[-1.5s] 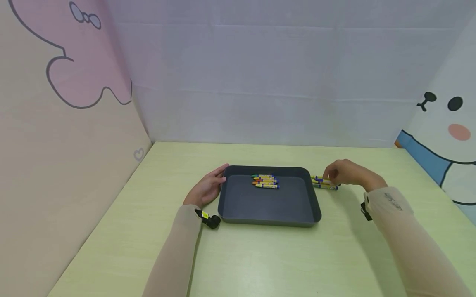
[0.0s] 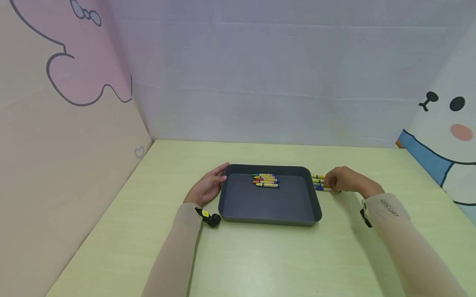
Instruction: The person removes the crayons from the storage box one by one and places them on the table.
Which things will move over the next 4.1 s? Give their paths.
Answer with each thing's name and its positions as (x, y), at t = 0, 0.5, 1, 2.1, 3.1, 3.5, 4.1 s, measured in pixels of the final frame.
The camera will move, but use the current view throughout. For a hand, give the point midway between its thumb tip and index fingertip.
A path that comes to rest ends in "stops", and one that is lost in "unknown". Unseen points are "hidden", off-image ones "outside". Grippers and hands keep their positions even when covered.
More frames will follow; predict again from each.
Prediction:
right hand: (327, 190) (326, 189) (324, 182) (287, 175) (268, 186) stops

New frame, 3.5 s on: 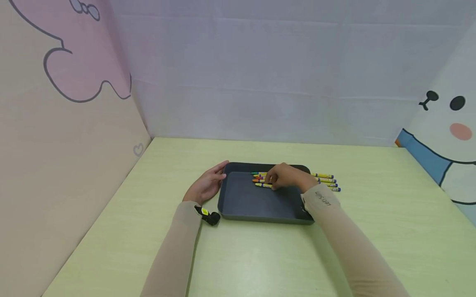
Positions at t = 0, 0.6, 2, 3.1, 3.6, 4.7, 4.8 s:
pale yellow crayon: (267, 186) (268, 185) (298, 177) (331, 183) (330, 190) stops
right hand: (267, 186) (269, 185) (299, 178) (327, 184) (329, 191) stops

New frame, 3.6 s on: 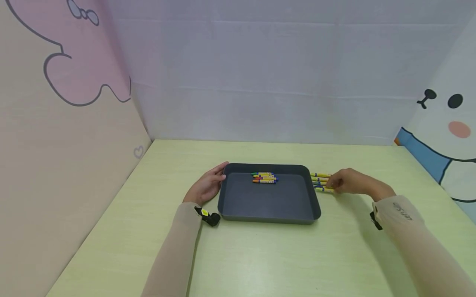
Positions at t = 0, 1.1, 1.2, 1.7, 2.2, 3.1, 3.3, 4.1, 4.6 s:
right hand: (328, 191) (328, 193) (328, 192) (329, 193) (328, 193) (322, 181) (318, 177) (293, 170) (277, 170)

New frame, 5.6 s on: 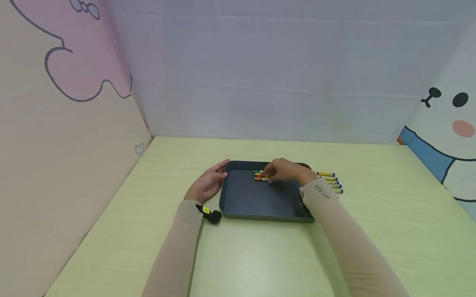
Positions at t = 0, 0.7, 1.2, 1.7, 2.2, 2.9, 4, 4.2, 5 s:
orange crayon: (266, 179) (266, 180) (266, 181) (266, 181) (266, 181) (266, 181) (267, 180) (269, 179) (281, 175)
right hand: (264, 180) (264, 180) (264, 180) (264, 181) (264, 182) (264, 181) (265, 179) (268, 178) (281, 175)

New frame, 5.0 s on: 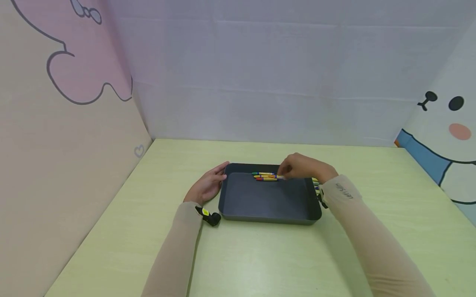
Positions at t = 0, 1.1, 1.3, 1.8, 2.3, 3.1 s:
orange crayon: (280, 177) (305, 177) (311, 178) (322, 180) (327, 185) (330, 195)
right hand: (279, 177) (304, 177) (310, 177) (321, 180) (326, 185) (329, 195)

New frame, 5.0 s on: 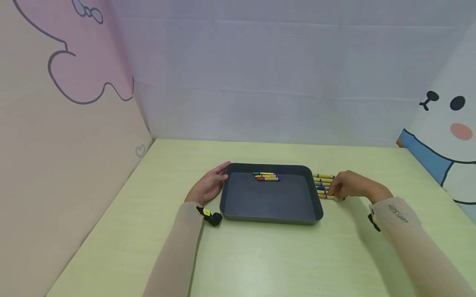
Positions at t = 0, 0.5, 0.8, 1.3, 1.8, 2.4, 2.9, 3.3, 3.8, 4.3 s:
right hand: (331, 198) (330, 197) (331, 198) (329, 195) (326, 185) (308, 174) (290, 170) (278, 170) (268, 174) (267, 177)

